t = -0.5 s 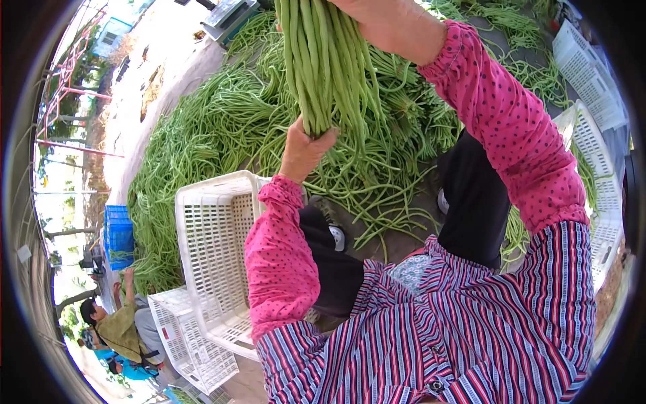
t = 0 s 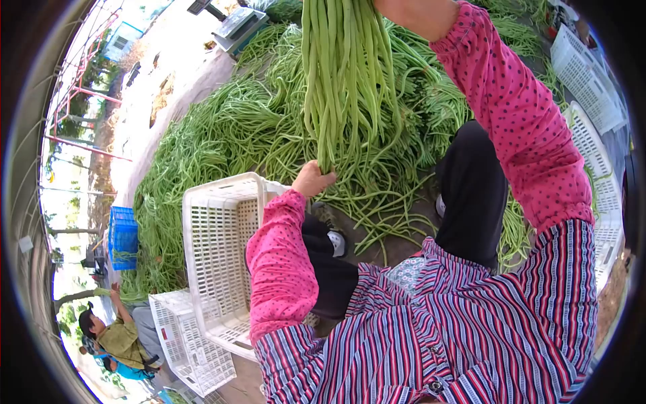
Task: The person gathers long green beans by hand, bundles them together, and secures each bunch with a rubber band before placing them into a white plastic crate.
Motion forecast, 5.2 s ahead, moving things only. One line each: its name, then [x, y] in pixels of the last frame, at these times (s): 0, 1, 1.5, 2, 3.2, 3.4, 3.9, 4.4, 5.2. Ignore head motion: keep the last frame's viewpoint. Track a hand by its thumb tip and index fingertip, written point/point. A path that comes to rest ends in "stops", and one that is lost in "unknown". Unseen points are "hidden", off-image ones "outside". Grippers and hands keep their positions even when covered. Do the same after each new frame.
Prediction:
bundle of long green beans with a red rubber band: [345, 71] [314, 92] [276, 102] [285, 128] [196, 159] [201, 135] [247, 115] [252, 107] [261, 115]
left hand: [336, 176]/[332, 172] [349, 115]/[365, 80] [293, 96]/[311, 85] [266, 111]/[297, 106] [164, 146]/[181, 138] [204, 117]/[218, 116] [257, 89]/[264, 86] [257, 84]/[259, 88] [257, 92]/[264, 92]
right hand: outside [259, 58]/[250, 63] [323, 123]/[332, 113] [346, 103]/[343, 119] [578, 138]/[578, 139] [479, 56]/[476, 45] [250, 104]/[250, 68] [293, 140]/[274, 96] [305, 137]/[305, 109]

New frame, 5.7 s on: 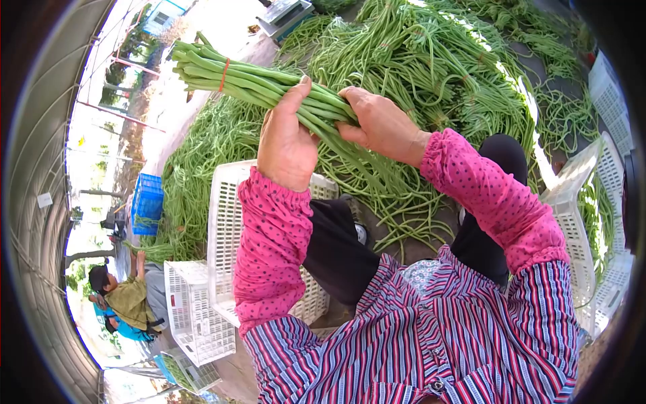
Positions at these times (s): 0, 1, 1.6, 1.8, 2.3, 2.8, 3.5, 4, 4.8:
bundle of long green beans with a red rubber band: [301, 99] [281, 102] [256, 125] [294, 117] [303, 107] [195, 194] [273, 238] [278, 229] [283, 243]
left hand: [301, 83]/[307, 84] [281, 83]/[279, 83] [271, 110]/[273, 108] [309, 110]/[308, 100] [357, 142]/[346, 122] [218, 191]/[210, 178] [271, 262]/[265, 253] [281, 220]/[271, 216] [284, 239]/[276, 242]
right hand: [341, 126]/[344, 104] [346, 138]/[352, 117] [350, 125]/[350, 104] [261, 125]/[268, 98] [233, 58]/[235, 59] [163, 81]/[169, 86] [241, 185]/[246, 184] [269, 181]/[261, 172] [269, 178]/[265, 174]

